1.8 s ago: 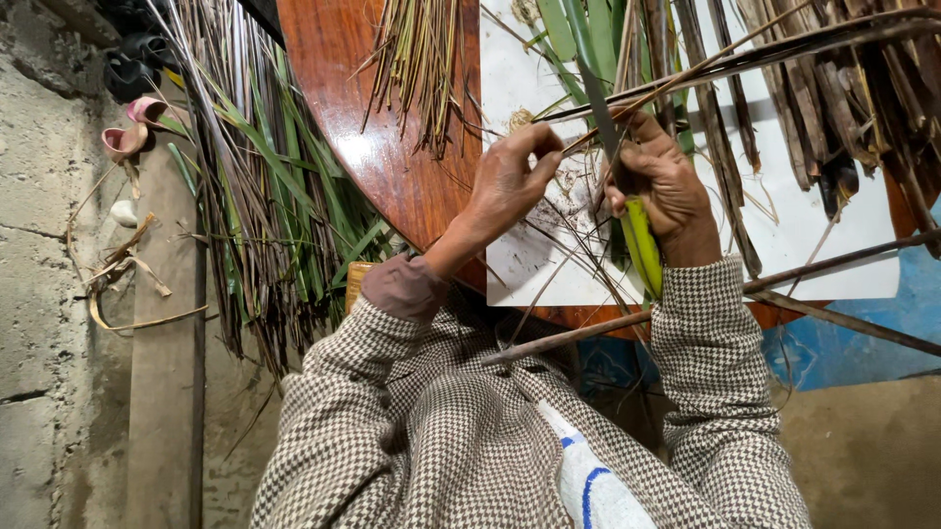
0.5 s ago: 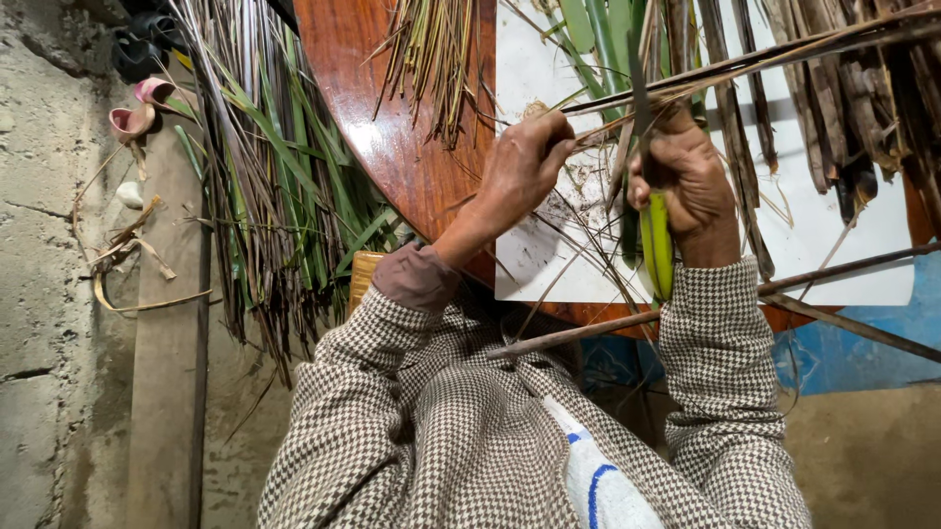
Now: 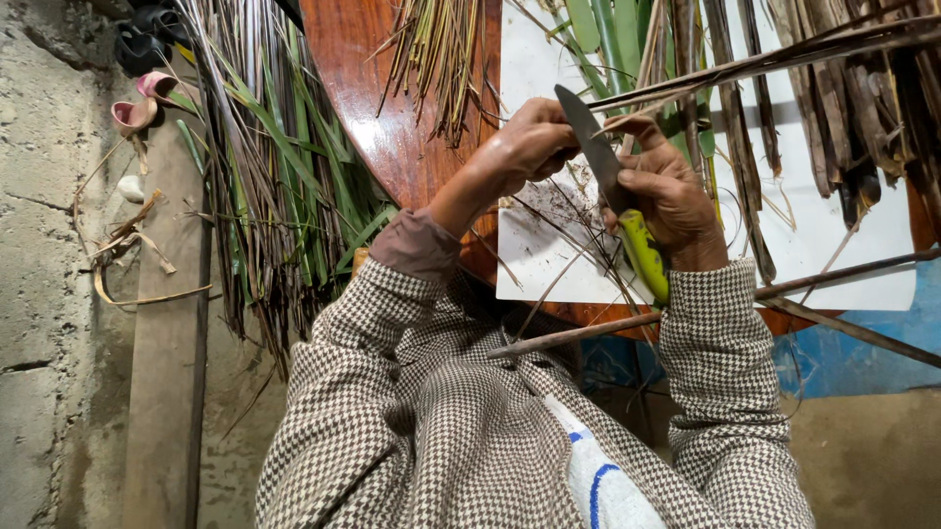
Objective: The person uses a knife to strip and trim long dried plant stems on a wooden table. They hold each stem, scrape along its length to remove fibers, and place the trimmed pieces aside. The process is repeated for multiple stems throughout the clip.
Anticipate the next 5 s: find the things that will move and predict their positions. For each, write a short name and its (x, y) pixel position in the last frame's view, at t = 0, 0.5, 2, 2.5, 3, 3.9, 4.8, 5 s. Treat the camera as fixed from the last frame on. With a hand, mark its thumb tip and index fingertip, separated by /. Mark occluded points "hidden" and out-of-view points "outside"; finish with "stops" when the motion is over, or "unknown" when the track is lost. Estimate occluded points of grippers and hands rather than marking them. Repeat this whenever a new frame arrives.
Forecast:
knife with lime-green handle: (616, 194) (616, 196) (665, 165) (651, 166) (639, 174) (635, 187) (644, 179) (653, 177)
long thin dried stem: (662, 103) (665, 115) (675, 114) (678, 112) (644, 106) (584, 77) (651, 125) (657, 131)
left hand: (584, 134)/(593, 146) (590, 143)/(585, 157) (564, 177)/(556, 188) (599, 139)/(591, 136) (590, 125)/(582, 127) (570, 79)/(564, 79) (601, 159)/(604, 151) (608, 172)/(607, 169)
right hand: (617, 177)/(618, 124) (616, 175)/(606, 140) (669, 141)/(665, 116) (652, 147)/(652, 122) (639, 151)/(640, 127) (635, 160)/(637, 145) (635, 157)/(642, 121) (650, 150)/(653, 128)

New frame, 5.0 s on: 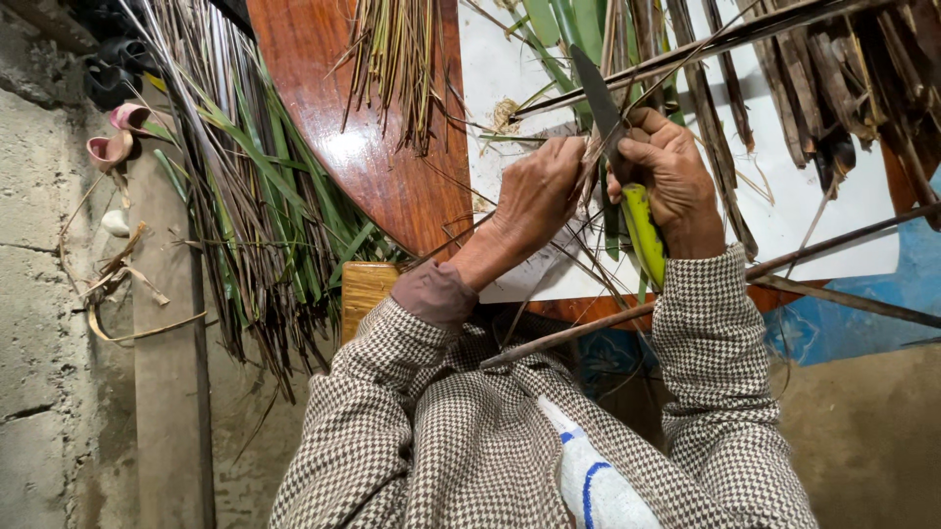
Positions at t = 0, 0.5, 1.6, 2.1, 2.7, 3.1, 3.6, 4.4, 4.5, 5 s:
knife with lime-green handle: (620, 168) (614, 171) (635, 158) (607, 174) (599, 185) (600, 184) (605, 181) (610, 179) stops
long thin dried stem: (620, 121) (618, 118) (619, 123) (588, 119) (537, 73) (531, 76) (558, 87) (601, 128) stops
left hand: (577, 166)/(576, 162) (582, 142)/(580, 132) (513, 192)/(517, 192) (531, 145)/(533, 150) (519, 88)/(523, 80) (517, 80)/(515, 69) (532, 98)/(531, 99) (579, 150)/(573, 138) (580, 151)/(574, 141) (572, 156)/(572, 159)
right hand: (615, 141)/(616, 118) (608, 143)/(612, 120) (628, 134)/(628, 114) (605, 153)/(603, 117) (592, 164)/(586, 143) (596, 162)/(593, 141) (600, 161)/(601, 139) (602, 161)/(599, 118) (601, 163)/(597, 119) (608, 157)/(602, 122)

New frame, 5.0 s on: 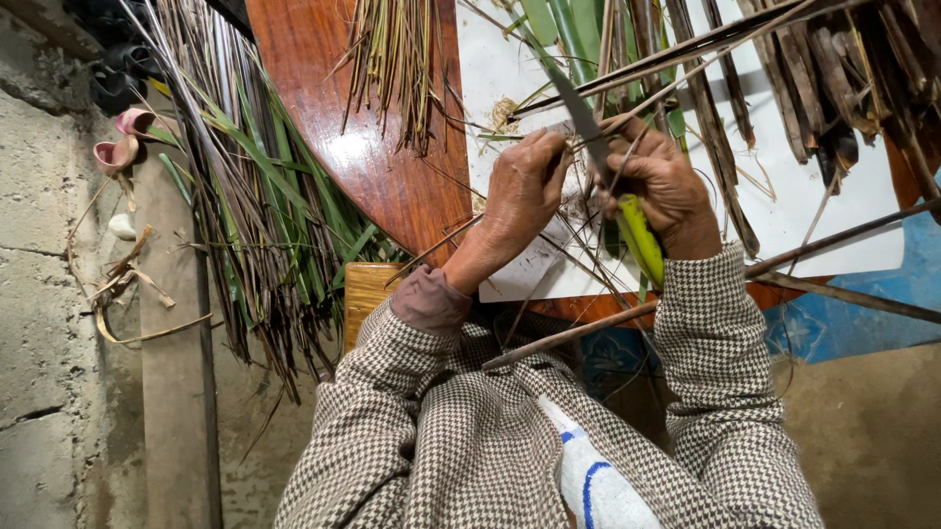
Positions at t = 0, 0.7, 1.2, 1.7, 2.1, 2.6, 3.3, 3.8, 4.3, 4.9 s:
knife with lime-green handle: (609, 175) (637, 158) (624, 163) (620, 165) (622, 167) (652, 151) (614, 175) (627, 164) (638, 157) (616, 167)
long thin dried stem: (603, 131) (590, 149) (593, 136) (594, 137) (588, 140) (561, 163) (583, 137) (560, 151) (533, 168) (568, 155)
left hand: (570, 156)/(569, 159) (475, 224)/(477, 222) (542, 166)/(560, 133) (599, 148)/(590, 142) (563, 155)/(568, 164) (499, 195)/(499, 206) (594, 151)/(584, 147) (556, 162)/(555, 179) (507, 196)/(503, 212) (575, 151)/(579, 159)
right hand: (606, 157)/(599, 122) (632, 141)/(634, 110) (617, 142)/(618, 112) (619, 141)/(614, 115) (619, 141)/(613, 122) (653, 126)/(646, 112) (608, 150)/(600, 122) (623, 141)/(615, 127) (635, 132)/(630, 119) (617, 140)/(615, 127)

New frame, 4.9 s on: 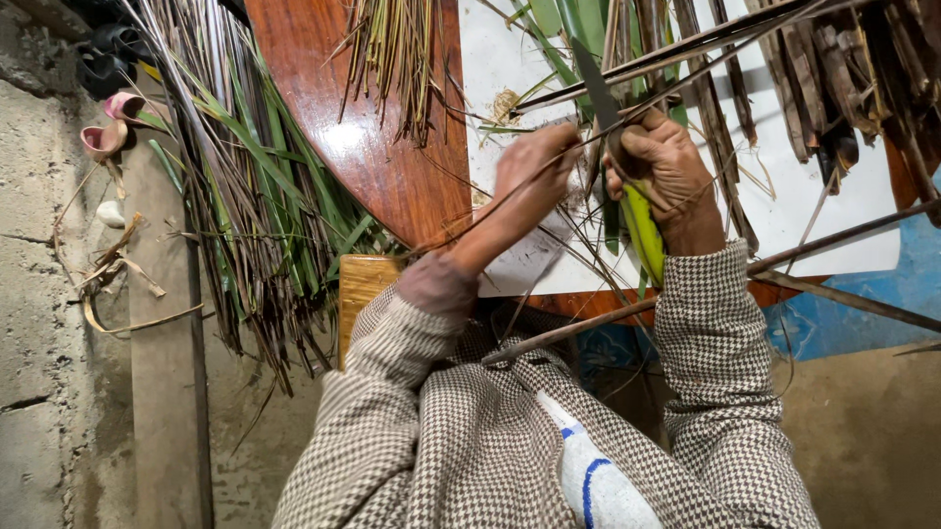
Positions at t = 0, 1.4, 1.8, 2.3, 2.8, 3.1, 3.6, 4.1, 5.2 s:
knife with lime-green handle: (619, 162) (656, 146) (619, 170) (621, 171) (645, 156) (653, 153) (633, 158) (635, 159) (665, 150)
long thin dried stem: (570, 148) (525, 183) (578, 139) (580, 140) (532, 185) (500, 206) (595, 143) (599, 138) (533, 182)
left hand: (578, 145)/(581, 153) (506, 198)/(503, 207) (574, 149)/(578, 144) (574, 158)/(576, 159) (517, 199)/(517, 204) (489, 216)/(485, 221) (596, 137)/(599, 150) (599, 138)/(605, 141) (528, 190)/(525, 196)
right hand: (621, 135)/(619, 121) (658, 116)/(654, 109) (612, 143)/(609, 121) (612, 145)/(607, 127) (651, 122)/(632, 101) (660, 120)/(640, 99) (638, 124)/(629, 107) (634, 126)/(623, 107) (671, 116)/(659, 92)

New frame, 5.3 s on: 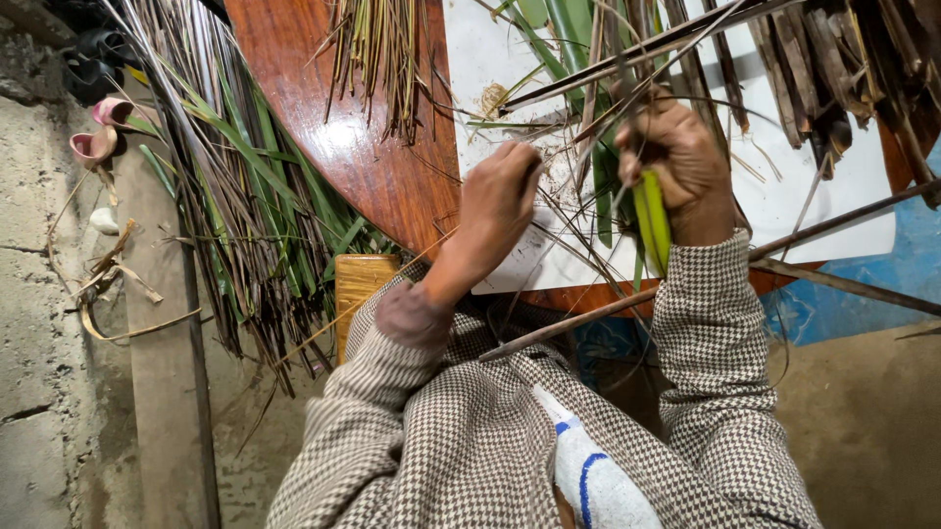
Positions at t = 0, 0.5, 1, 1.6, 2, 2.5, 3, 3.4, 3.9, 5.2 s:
knife with lime-green handle: (640, 150) (612, 161) (627, 154) (638, 147) (623, 152) (617, 156) (622, 158) (640, 152) (654, 142) (621, 158)
long thin dried stem: (537, 165) (581, 127) (565, 156) (502, 202) (574, 145) (586, 119) (587, 124) (566, 150) (535, 183) (586, 132)
left hand: (539, 166)/(537, 174) (593, 130)/(592, 136) (560, 164)/(561, 172) (485, 218)/(485, 226) (583, 149)/(579, 159) (603, 113)/(614, 102) (586, 129)/(597, 122) (554, 163)/(556, 168) (516, 193)/(519, 200) (591, 130)/(589, 139)
right hand: (635, 111)/(619, 90) (609, 134)/(611, 122) (617, 133)/(618, 120) (636, 122)/(629, 108) (622, 123)/(615, 103) (616, 127)/(612, 104) (620, 126)/(612, 105) (639, 116)/(629, 94) (650, 115)/(646, 93) (615, 135)/(613, 123)

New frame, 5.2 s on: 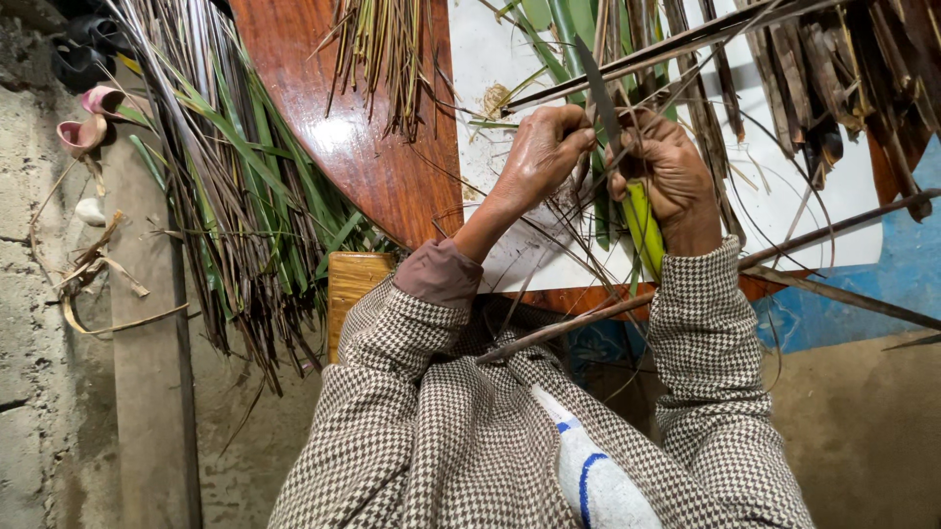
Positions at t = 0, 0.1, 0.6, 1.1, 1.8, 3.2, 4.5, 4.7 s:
knife with lime-green handle: (622, 162) (623, 163) (637, 155) (654, 150) (640, 147) (658, 145) (627, 160) (638, 154)
long thin dried stem: (588, 135) (589, 136) (575, 157) (515, 201) (615, 133) (551, 197) (608, 113) (612, 111)
left hand: (593, 133)/(591, 142) (592, 135)/(589, 144) (569, 162)/(567, 175) (509, 204)/(492, 224) (606, 131)/(615, 143) (544, 191)/(545, 203) (611, 132)/(619, 111) (613, 137)/(616, 125)
right hand: (616, 138)/(614, 126) (616, 137)/(614, 127) (633, 128)/(626, 117) (657, 122)/(643, 103) (645, 122)/(636, 108) (657, 119)/(645, 105) (622, 133)/(618, 110) (638, 125)/(633, 107)

